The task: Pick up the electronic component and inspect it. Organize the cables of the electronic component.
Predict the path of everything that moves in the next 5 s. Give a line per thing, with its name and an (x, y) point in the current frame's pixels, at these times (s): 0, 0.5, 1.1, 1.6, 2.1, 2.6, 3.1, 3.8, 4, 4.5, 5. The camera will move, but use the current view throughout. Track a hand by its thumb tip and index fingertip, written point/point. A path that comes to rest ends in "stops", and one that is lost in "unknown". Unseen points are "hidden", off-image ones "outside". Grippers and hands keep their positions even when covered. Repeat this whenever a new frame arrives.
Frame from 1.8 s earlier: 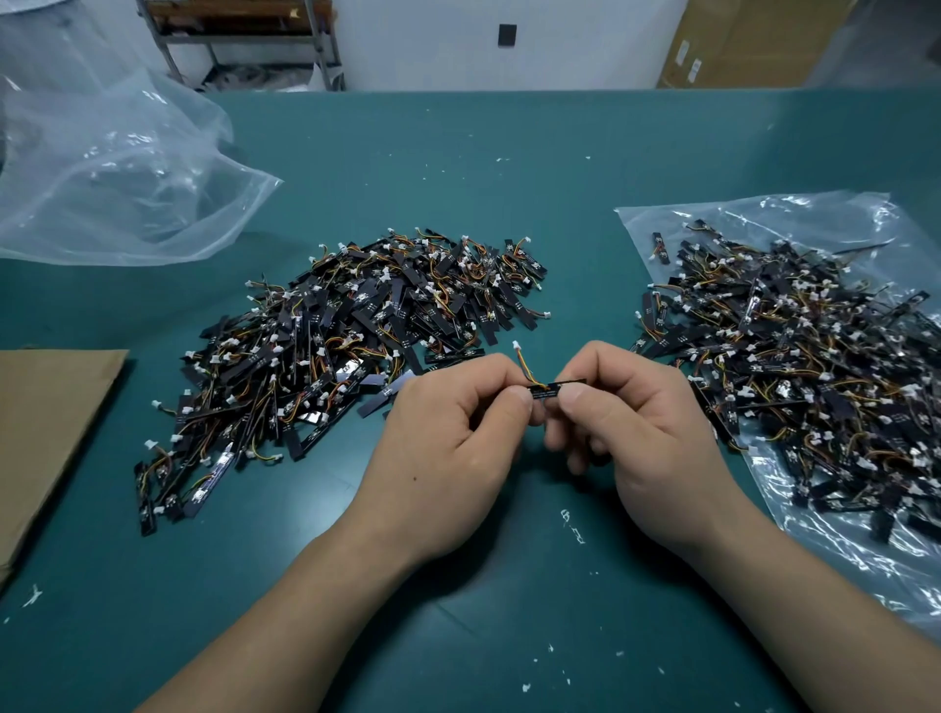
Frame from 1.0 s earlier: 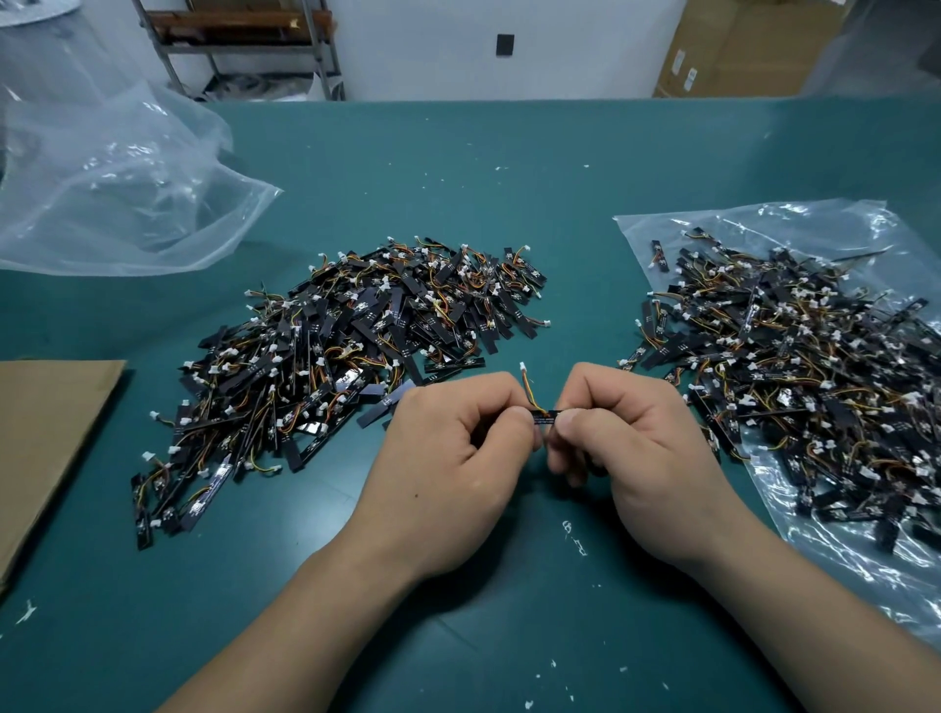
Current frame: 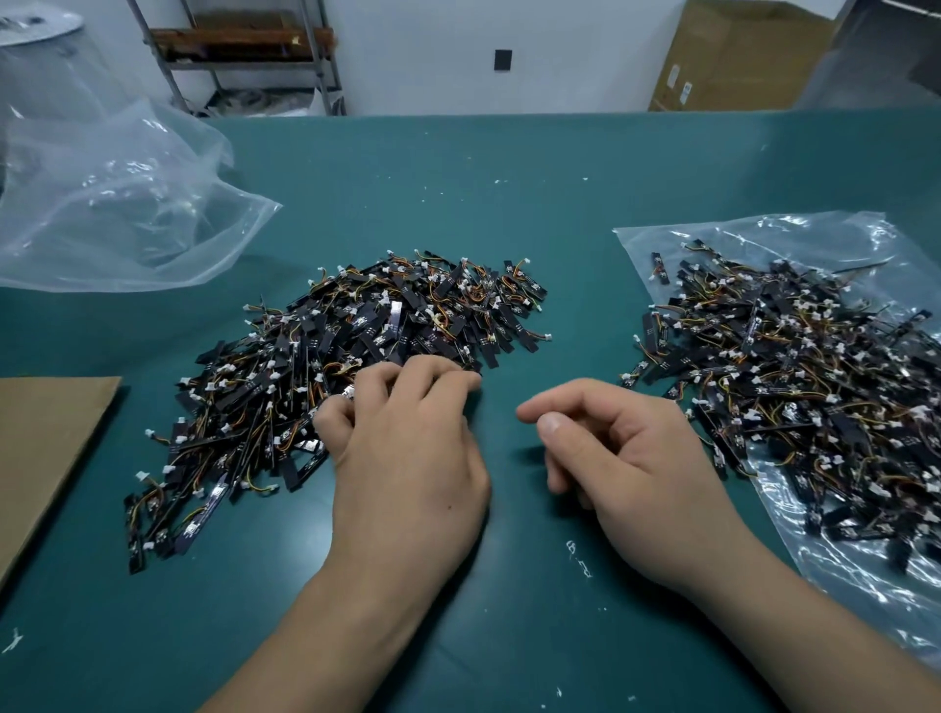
black circuit strip with wires: hidden hidden (517, 400) (531, 411) (529, 417) (533, 416) (526, 442) (521, 433) (531, 436) (533, 447) (531, 428)
left hand: (448, 427)/(478, 390) (469, 383)/(499, 374) (492, 378)/(511, 355) (517, 404)/(528, 399) (512, 408)/(519, 410) (516, 400)/(527, 404) (500, 429)/(514, 450) (500, 425)/(510, 443) (504, 425)/(515, 447) (512, 436)/(521, 456) (507, 421)/(518, 441)
right hand: (544, 421)/(519, 427) (548, 419)/(523, 396) (531, 419)/(532, 446) (541, 418)/(536, 440) (541, 418)/(538, 446) (547, 418)/(534, 437) (545, 448)/(528, 470) (538, 433)/(526, 456) (548, 434)/(536, 456) (551, 448)/(540, 471) (547, 431)/(535, 452)

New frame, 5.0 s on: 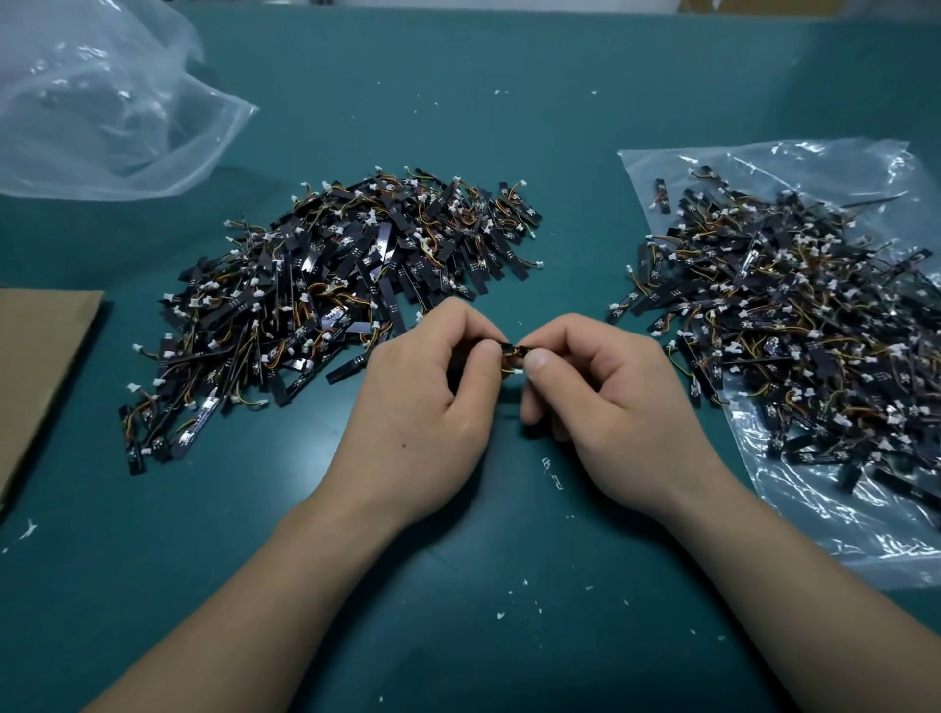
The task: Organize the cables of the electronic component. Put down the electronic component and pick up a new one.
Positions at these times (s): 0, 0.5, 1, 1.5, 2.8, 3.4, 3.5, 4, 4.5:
black circuit strip with wires: hidden hidden hidden (477, 318) (521, 356) (513, 358) (604, 285) hidden hidden
black circuit strip with wires: hidden hidden hidden hidden hidden hidden hidden (465, 367) (502, 345)
left hand: (489, 345)/(500, 363) (491, 339)/(501, 353) (424, 321)/(439, 255) (444, 309)/(455, 289) (497, 342)/(493, 361) (487, 318)/(499, 321) (447, 301)/(463, 269) (451, 332)/(457, 332) (500, 343)/(501, 321)
right hand: (529, 355)/(516, 375) (530, 347)/(521, 365) (596, 302)/(593, 260) (519, 350)/(526, 282) (516, 363)/(494, 402) (502, 364)/(554, 416) (562, 324)/(544, 369) (536, 342)/(528, 306) (510, 359)/(505, 366)

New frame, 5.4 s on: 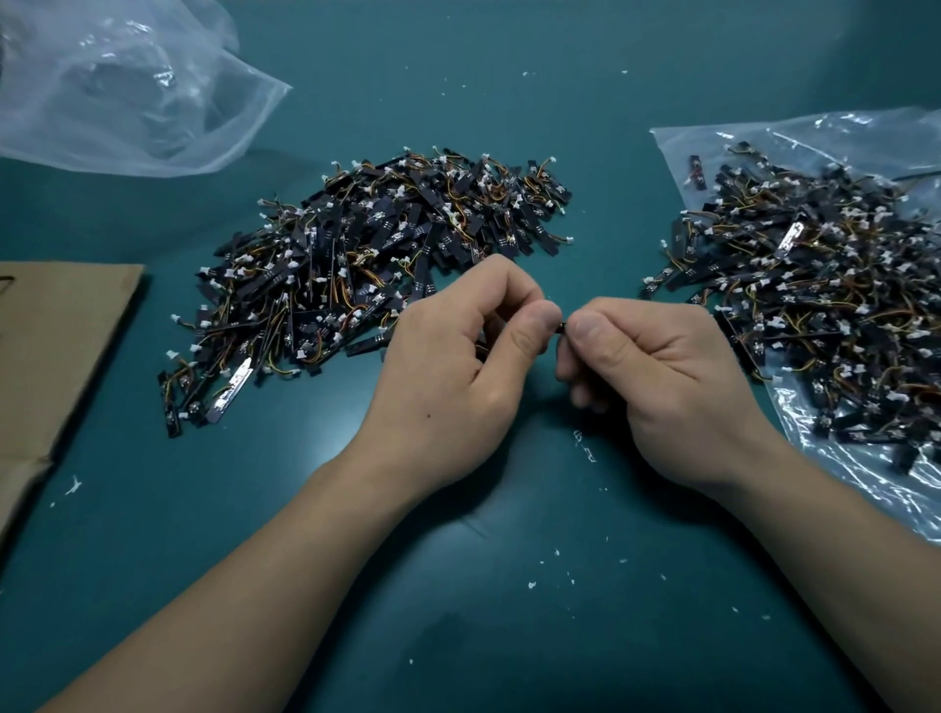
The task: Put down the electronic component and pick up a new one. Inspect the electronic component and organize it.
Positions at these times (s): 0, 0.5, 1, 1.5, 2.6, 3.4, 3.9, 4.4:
black circuit strip with wires: (560, 326) (559, 333) (551, 324) (552, 330) (547, 315) (632, 240) hidden hidden
left hand: (543, 302)/(530, 333) (542, 309)/(531, 340) (534, 306)/(527, 341) (537, 306)/(526, 347) (525, 293)/(524, 334) (489, 285)/(496, 237) (494, 337)/(516, 316) (463, 353)/(513, 283)
right hand: (577, 306)/(565, 373) (576, 313)/(564, 375) (561, 325)/(548, 367) (565, 328)/(548, 371) (558, 327)/(552, 343) (600, 293)/(578, 348) (542, 351)/(528, 318) (544, 349)/(550, 352)

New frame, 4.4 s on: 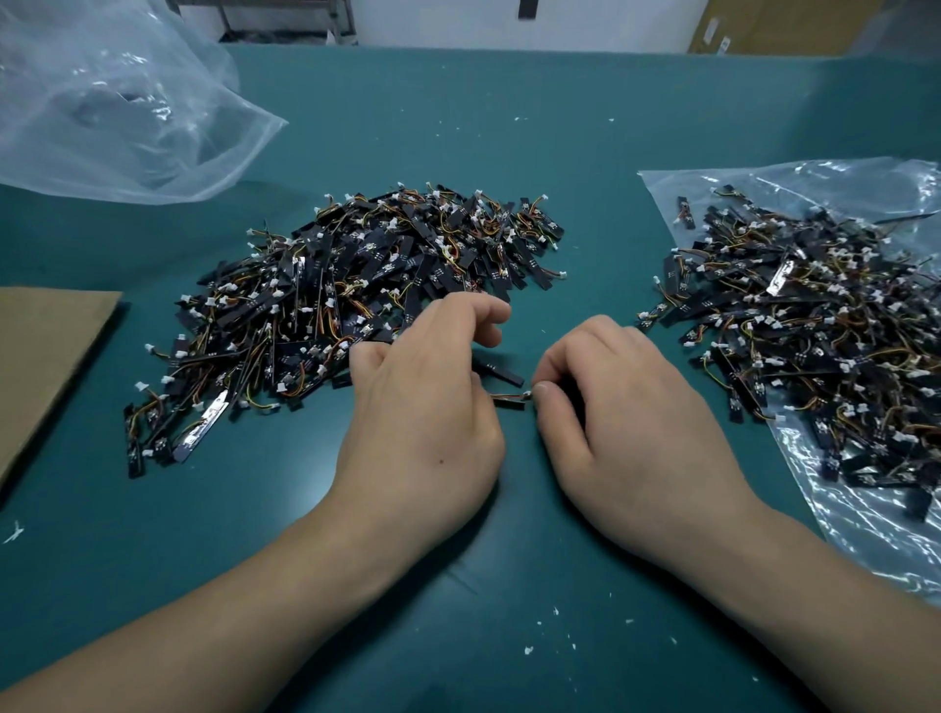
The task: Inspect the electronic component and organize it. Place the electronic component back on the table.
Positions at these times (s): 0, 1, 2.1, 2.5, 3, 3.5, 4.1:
black circuit strip with wires: (507, 400) (529, 363) (555, 370) (548, 372) (546, 378) stops
left hand: (454, 388)/(507, 316) (523, 362)/(538, 349) (543, 363)/(545, 361) (526, 357)/(493, 414) (522, 366)/(487, 422) (518, 368)/(484, 425) (527, 366)/(483, 423)
right hand: (539, 384)/(545, 388) (546, 349)/(560, 372) (570, 347)/(580, 418) (569, 364)/(579, 425) (569, 368)/(573, 426) (569, 370)/(572, 430) (567, 373)/(571, 433)

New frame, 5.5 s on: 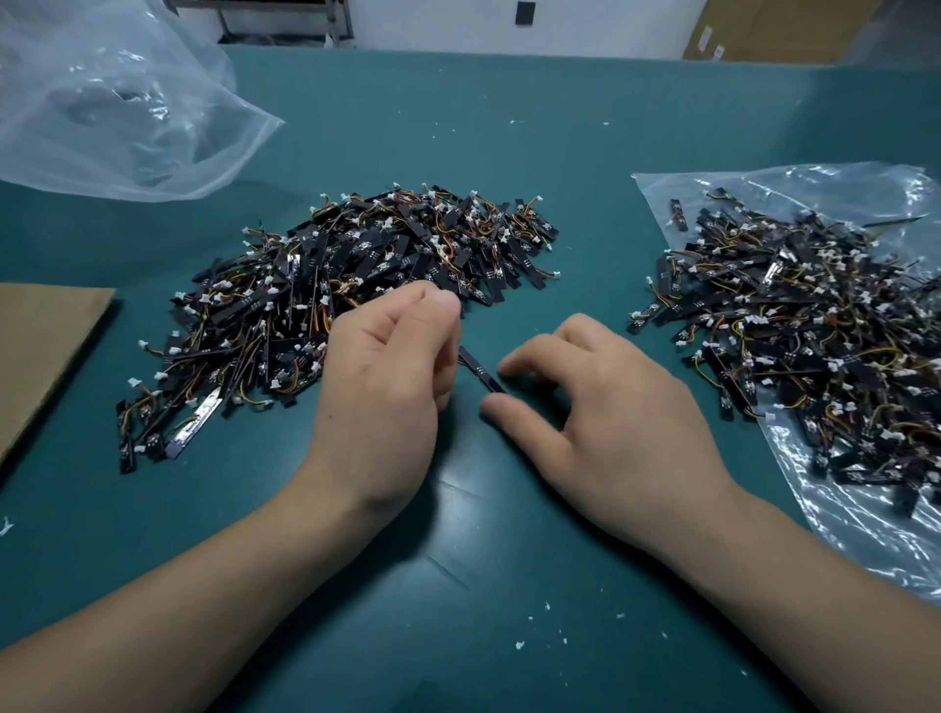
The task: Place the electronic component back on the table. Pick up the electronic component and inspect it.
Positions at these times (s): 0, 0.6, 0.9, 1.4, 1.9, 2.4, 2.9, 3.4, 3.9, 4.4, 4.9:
black circuit strip with wires: (476, 368) (540, 359) (530, 363) (544, 345) (538, 353) (535, 365) (538, 368) (541, 370) (539, 370) (537, 378) hidden
left hand: (446, 302)/(428, 364) (522, 343)/(532, 358) (519, 338)/(511, 365) (531, 364)/(531, 372) (527, 347)/(522, 387) (516, 354)/(507, 403) (520, 344)/(507, 397) (520, 347)/(516, 400) (516, 343)/(509, 397) (529, 349)/(502, 399) (481, 339)/(491, 295)
right hand: (484, 393)/(504, 372) (566, 358)/(576, 392) (541, 364)/(551, 416) (553, 340)/(545, 393) (556, 352)/(538, 402) (547, 366)/(538, 419) (552, 368)/(545, 425) (558, 369)/(538, 420) (555, 370)/(537, 425) (547, 380)/(562, 446) (591, 312)/(572, 275)

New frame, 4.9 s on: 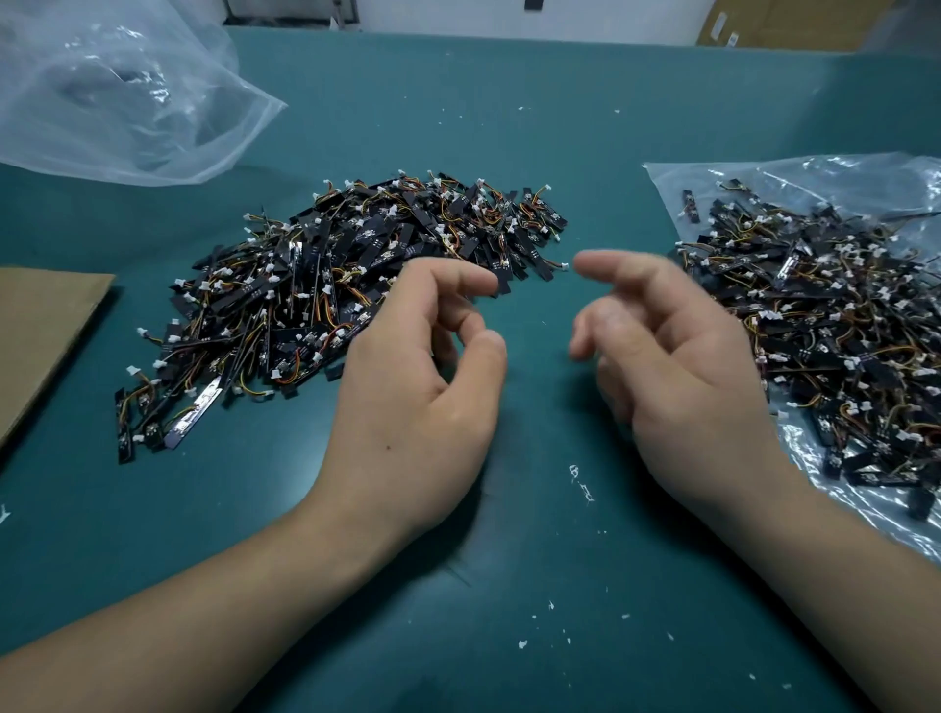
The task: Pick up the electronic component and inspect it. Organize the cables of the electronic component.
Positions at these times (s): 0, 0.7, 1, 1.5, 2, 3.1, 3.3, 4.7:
black circuit strip with wires: hidden hidden hidden (528, 365) (549, 343) (545, 352) (554, 343) (549, 381)
left hand: (487, 331)/(498, 285) (456, 358)/(488, 279) (466, 371)/(508, 300) (502, 395)/(502, 308) (531, 326)/(529, 351) (518, 335)/(547, 357) (523, 336)/(535, 374) (531, 369)/(494, 421)
right hand: (601, 305)/(582, 266) (507, 409)/(490, 365) (507, 406)/(497, 382) (535, 371)/(554, 380) (558, 333)/(550, 380) (560, 345)/(566, 396) (577, 340)/(572, 388) (573, 370)/(567, 414)

